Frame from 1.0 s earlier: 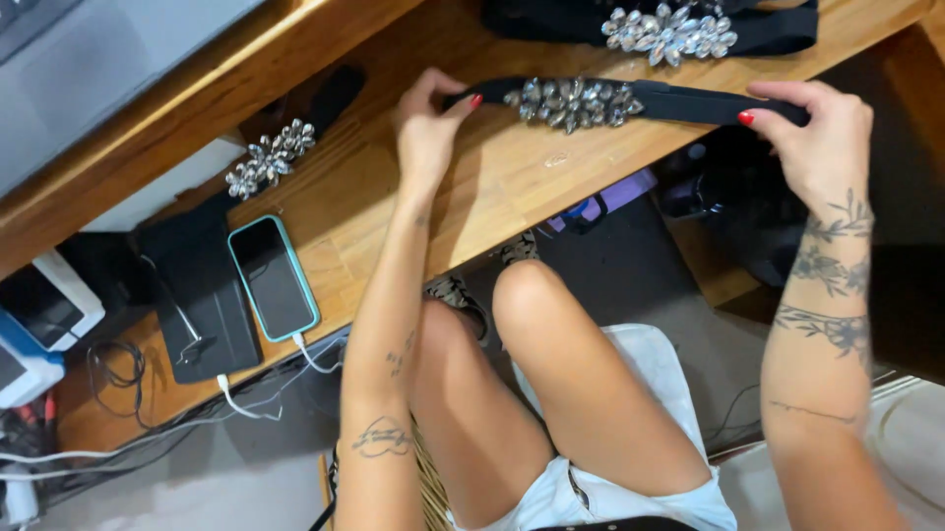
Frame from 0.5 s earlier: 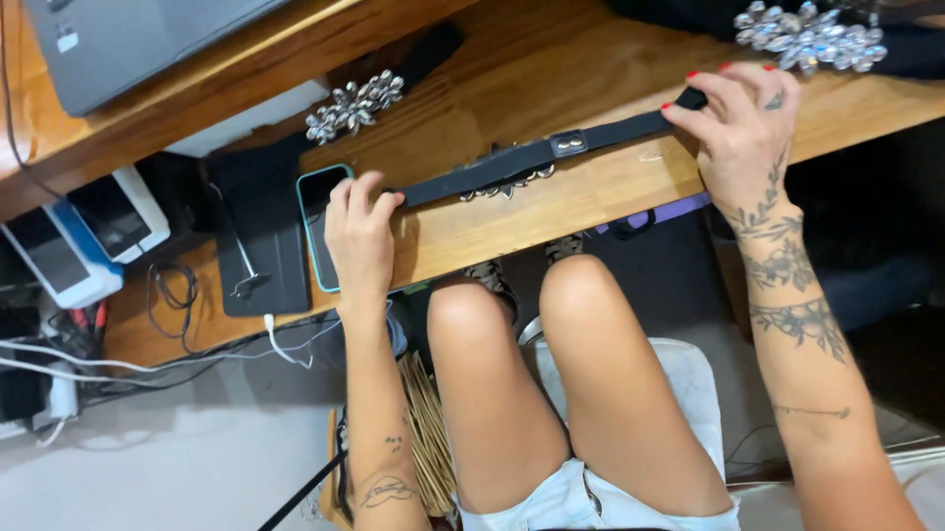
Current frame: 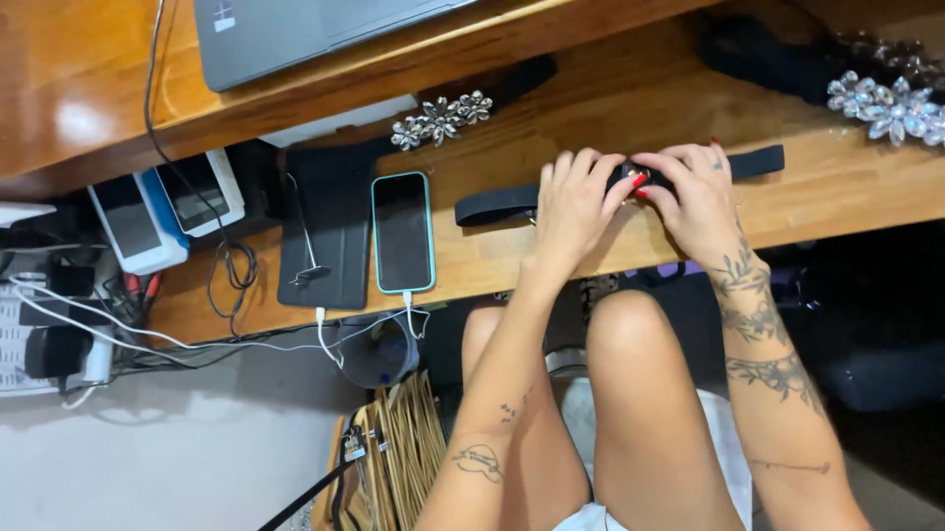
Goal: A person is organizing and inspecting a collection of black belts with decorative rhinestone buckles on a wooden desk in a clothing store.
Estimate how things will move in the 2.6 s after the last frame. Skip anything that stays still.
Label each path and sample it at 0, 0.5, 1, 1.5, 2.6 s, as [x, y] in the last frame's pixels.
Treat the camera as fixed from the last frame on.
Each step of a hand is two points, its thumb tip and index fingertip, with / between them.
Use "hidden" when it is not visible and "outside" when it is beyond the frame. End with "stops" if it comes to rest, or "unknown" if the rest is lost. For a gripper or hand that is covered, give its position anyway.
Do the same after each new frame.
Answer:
black belt with rhinestone buckle: [620, 184] [566, 169] [577, 179] [566, 173] [584, 174]
left hand: [635, 186]/[622, 163] [510, 150]/[532, 169] [542, 159]/[553, 193] [519, 160]/[540, 184] [565, 174]/[542, 182]
right hand: [640, 191]/[636, 161] [528, 172]/[526, 153] [558, 156]/[551, 162] [531, 172]/[533, 144] [605, 130]/[607, 118]

